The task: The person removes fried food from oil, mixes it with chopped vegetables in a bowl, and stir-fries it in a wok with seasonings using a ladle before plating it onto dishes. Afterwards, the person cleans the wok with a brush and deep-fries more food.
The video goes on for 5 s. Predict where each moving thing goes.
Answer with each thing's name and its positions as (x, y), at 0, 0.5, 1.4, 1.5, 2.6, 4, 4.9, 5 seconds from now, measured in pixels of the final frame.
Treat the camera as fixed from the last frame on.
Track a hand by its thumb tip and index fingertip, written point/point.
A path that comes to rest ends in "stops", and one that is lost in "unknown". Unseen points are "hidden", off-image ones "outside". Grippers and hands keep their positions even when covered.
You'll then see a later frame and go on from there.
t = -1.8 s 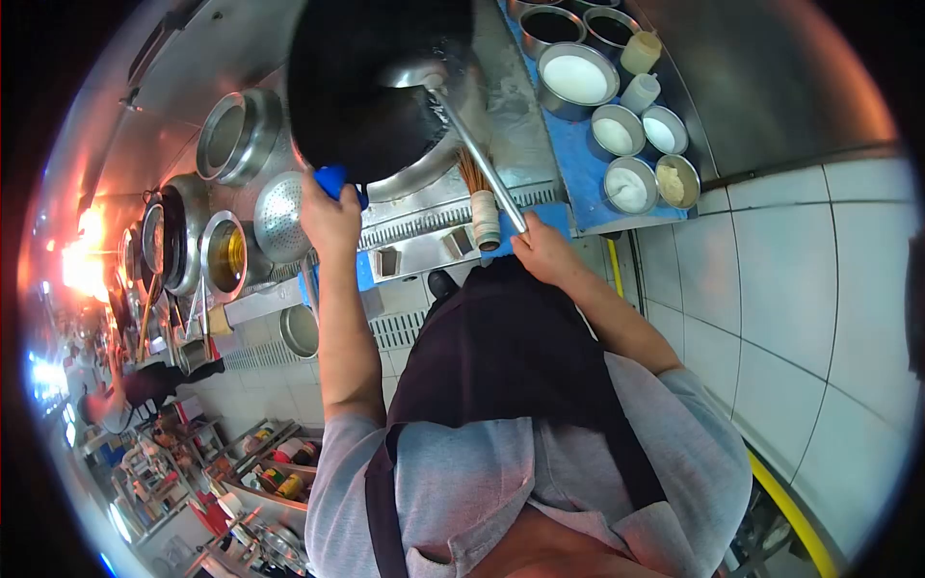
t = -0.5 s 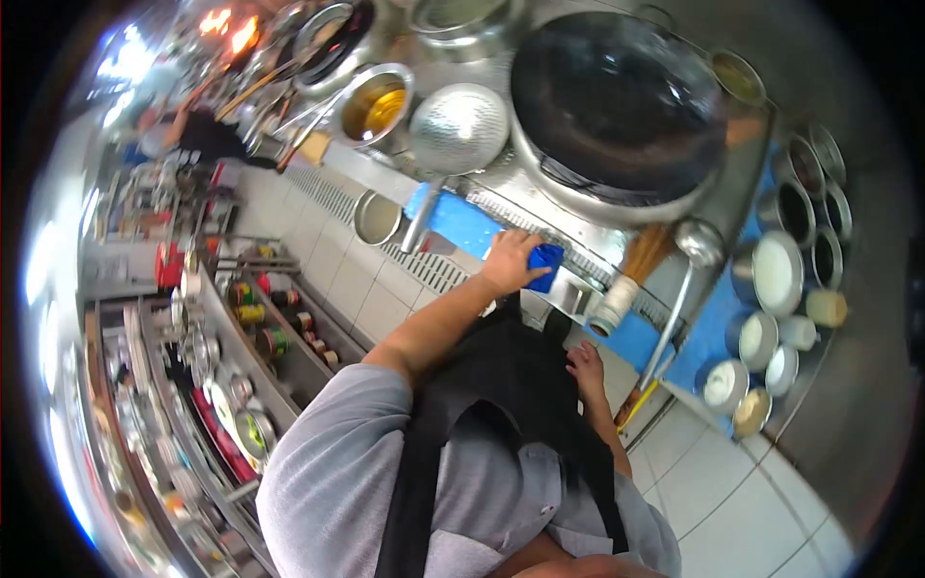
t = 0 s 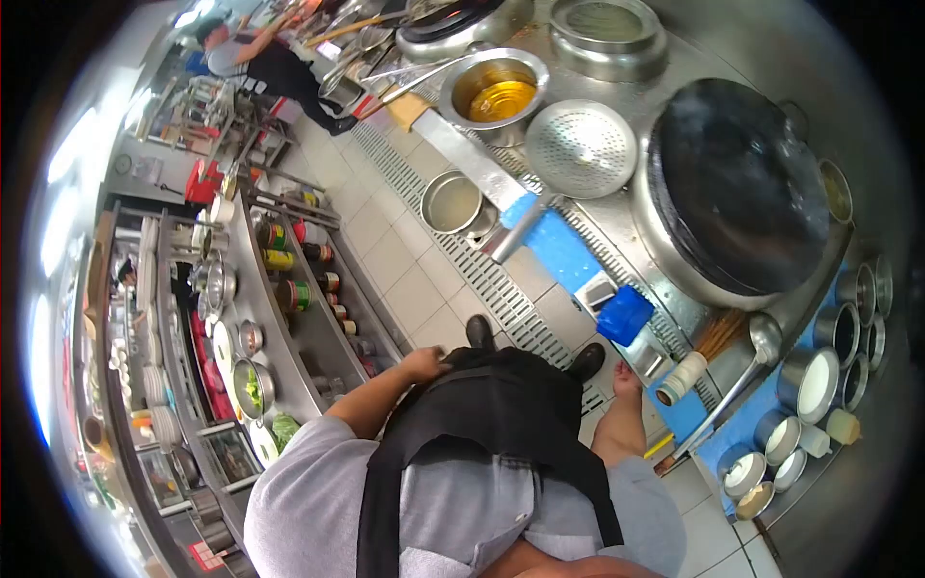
steel ladle with dark wooden grip: (419, 81) (419, 81) (419, 81) (419, 81) outside (370, 9) (385, 16) (378, 18)
mesh strainer with wooden handle: (387, 17) (387, 17) (387, 17) (387, 17) outside outside (374, 3) (368, 7)
left hand: (452, 369)/(444, 357) (360, 335)/(361, 331) (271, 144)/(283, 145) (271, 104)/(286, 105) (319, 35)/(324, 29) (322, 33)/(328, 28) (318, 35)/(326, 31) (312, 34)/(321, 31)
right hand: (641, 360)/(635, 352) (497, 319)/(500, 306) (359, 113)/(392, 99) (369, 113)/(401, 96) (323, 17)/(339, 10) (338, 21)/(341, 23) (335, 46)/(358, 33) (327, 52)/(349, 38)

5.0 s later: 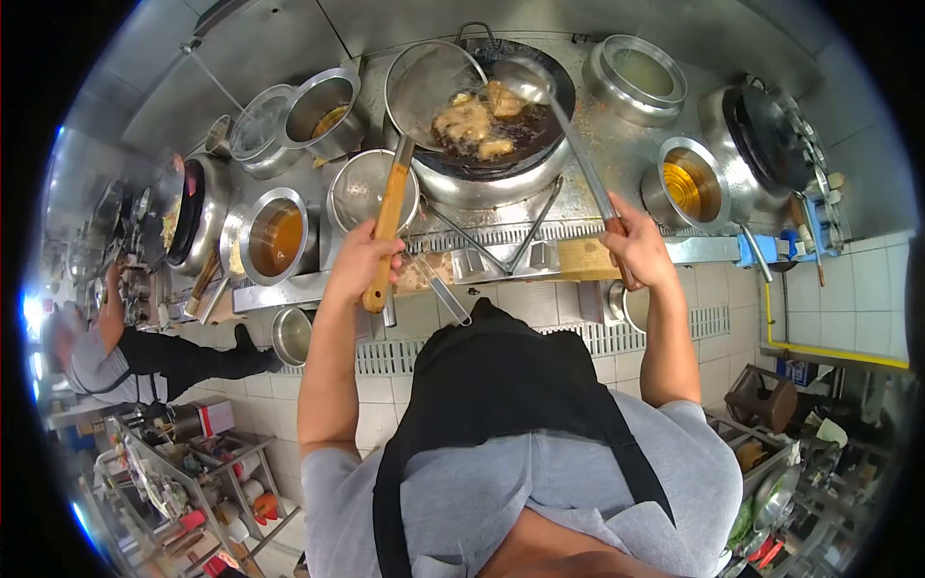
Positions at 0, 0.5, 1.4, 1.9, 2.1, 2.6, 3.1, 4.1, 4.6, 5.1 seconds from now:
steel ladle with dark wooden grip: (575, 147) (562, 147) (568, 185) (566, 163) (570, 183) (547, 172) (586, 60) (401, 167) (618, 429) outside
mesh strainer with wooden handle: (406, 147) (414, 154) (419, 136) (429, 143) (428, 136) (463, 167) (451, 123) (317, 152) (297, 158) (300, 153)
batch of fried food pieces: (462, 120) (476, 120) (503, 136) (511, 131) (513, 132) (529, 124) (482, 54) (335, 95) (692, 393) outside
left hand: (397, 243)/(398, 228) (404, 256)/(408, 240) (356, 231)/(365, 218) (380, 249)/(385, 237) (370, 241)/(379, 224) (414, 263)/(427, 246) (434, 256)/(442, 229) (303, 255)/(307, 245) (276, 204)/(291, 200) unknown
right hand: (607, 240)/(607, 199) (571, 205)/(565, 182) (597, 285)/(603, 244) (595, 264)/(601, 219) (595, 286)/(601, 241) (582, 260)/(588, 209) (600, 147)/(607, 90) (395, 236)/(392, 222) (565, 518)/(591, 467) unknown

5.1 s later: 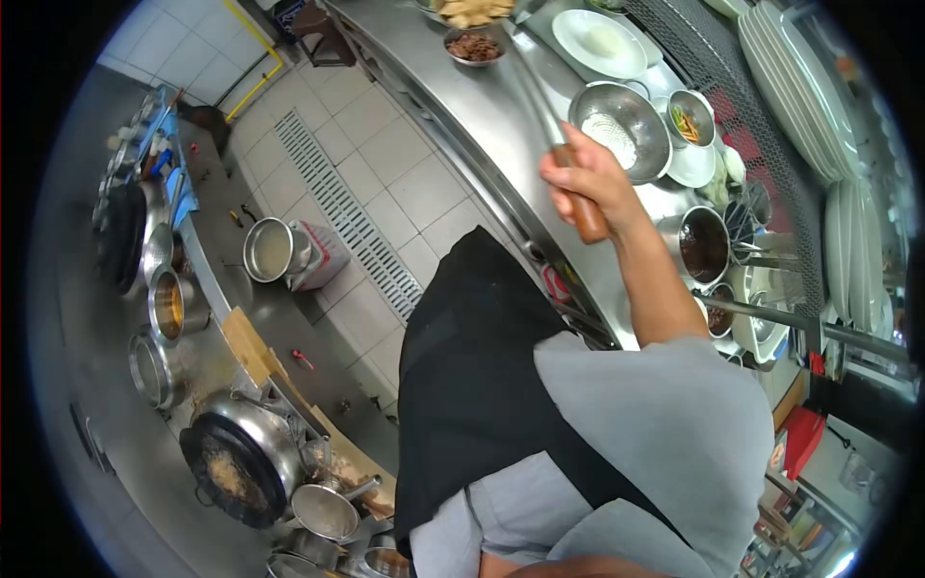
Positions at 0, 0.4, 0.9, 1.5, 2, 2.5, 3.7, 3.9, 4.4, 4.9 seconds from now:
steel ladle with dark wooden grip: (455, 270) (672, 178) (620, 152) (215, 421) (217, 467) (205, 450) (220, 469) (213, 469) (223, 471) (215, 480)
batch of fried food pieces: (379, 203) (638, 89) (604, 144) stops

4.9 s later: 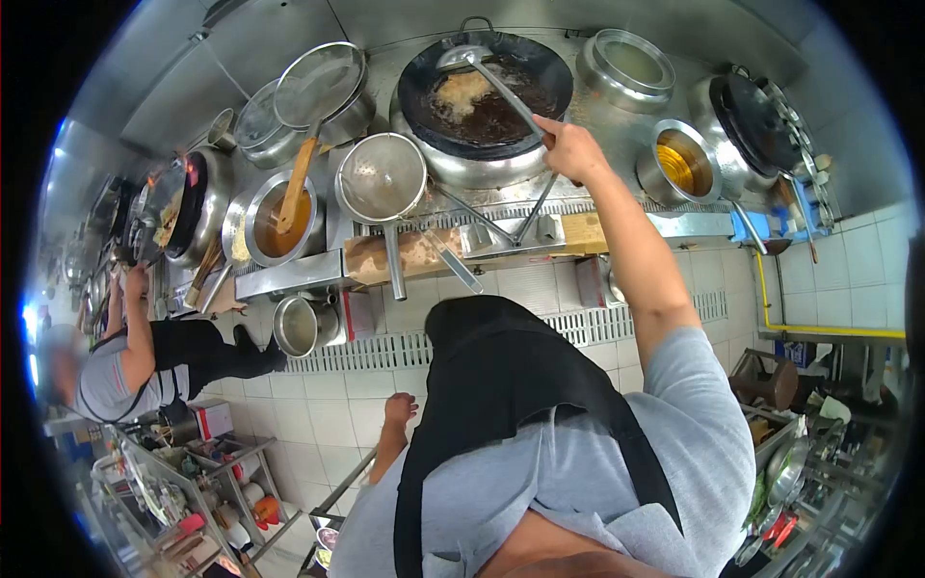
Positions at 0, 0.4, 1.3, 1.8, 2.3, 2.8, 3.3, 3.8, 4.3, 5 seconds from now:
steel ladle with dark wooden grip: (512, 101) (526, 115) (610, 186) (563, 155) (514, 114) (528, 114) (611, 195) (617, 203) stops
left hand: (412, 397)/(415, 397) (425, 408)/(427, 407) (407, 386)/(405, 381) (457, 387)/(453, 381) (421, 409)/(418, 407) (401, 373)/(401, 369) (428, 380)/(425, 374) (599, 332)/(594, 333) (691, 325)/(684, 324) (756, 286)/(753, 282)
right hand: (553, 148)/(537, 120) (570, 153)/(552, 131) (599, 271)/(616, 242) (623, 225)/(610, 189) (561, 179)/(550, 144) (556, 192)/(558, 159) (603, 256)/(615, 233) (685, 382)/(685, 370) (698, 410)/(696, 408) (775, 349)/(771, 350)

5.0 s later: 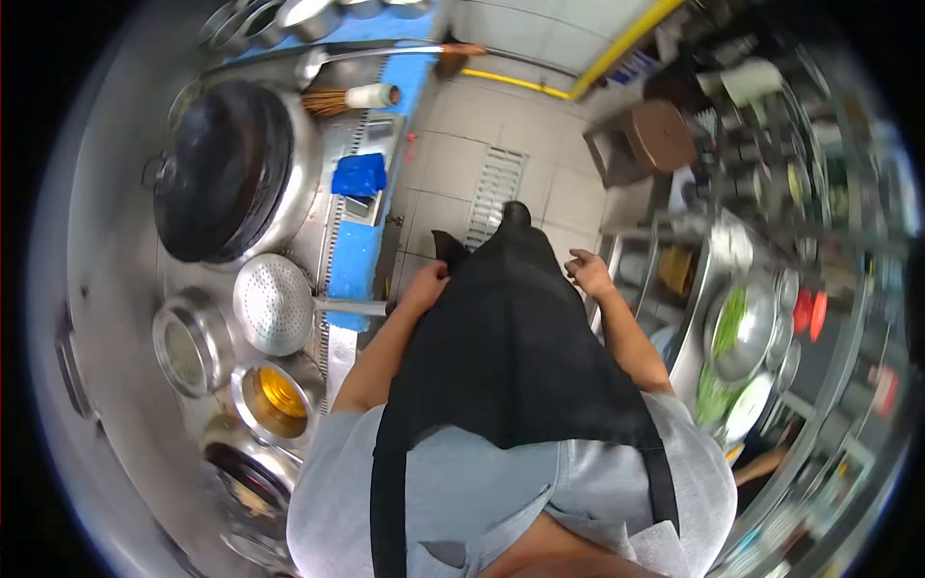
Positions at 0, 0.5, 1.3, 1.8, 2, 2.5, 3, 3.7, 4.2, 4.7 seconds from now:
steel ladle with light wooden grip: (379, 53) (366, 53) (276, 368) (248, 361) (209, 268) (213, 112) (236, 112) (221, 132) (226, 132) (253, 154)
left hand: (448, 278)/(443, 265) (476, 304)/(474, 307) (473, 328)/(469, 331) (415, 310)/(402, 312) (367, 231)/(344, 239) (265, 147)/(260, 152) (412, 153)/(398, 162) (431, 152)/(425, 160) (529, 326)/(537, 336) (639, 483)/(636, 473)
right hand: (567, 263)/(570, 251) (443, 56)/(436, 46) (309, 323)/(293, 324) (266, 326)/(268, 337) (254, 195)/(251, 225) (286, 91)/(263, 91) (298, 76)/(278, 83) (291, 74)/(275, 80) (296, 68)/(260, 86) (310, 66)/(273, 85)

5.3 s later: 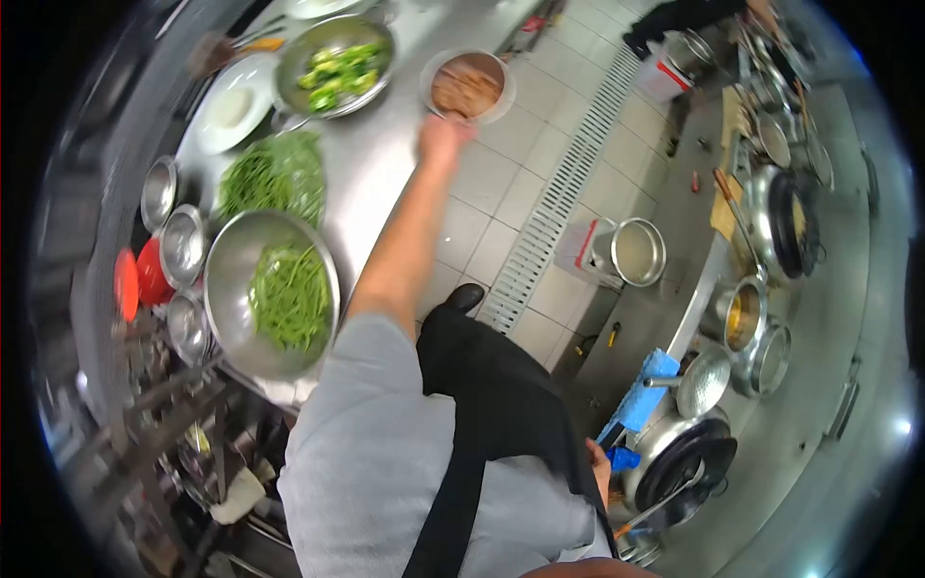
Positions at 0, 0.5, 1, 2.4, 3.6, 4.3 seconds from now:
small steel bowl of meat: (467, 88) (359, 403) (251, 466) (224, 466) (245, 478) (235, 472)
metal spoon: hidden hidden (187, 453) (186, 457) (180, 401) hidden
left hand: (456, 119)/(460, 119) (348, 416)/(348, 417) (263, 475)/(267, 481) (236, 477)/(238, 479) (257, 487)/(260, 491) (247, 481)/(250, 486)
right hand: (581, 454)/(588, 438) (501, 336)/(497, 315) (221, 460)/(201, 450) (208, 461)/(202, 453) (193, 431)/(194, 423) (200, 466)/(198, 459)

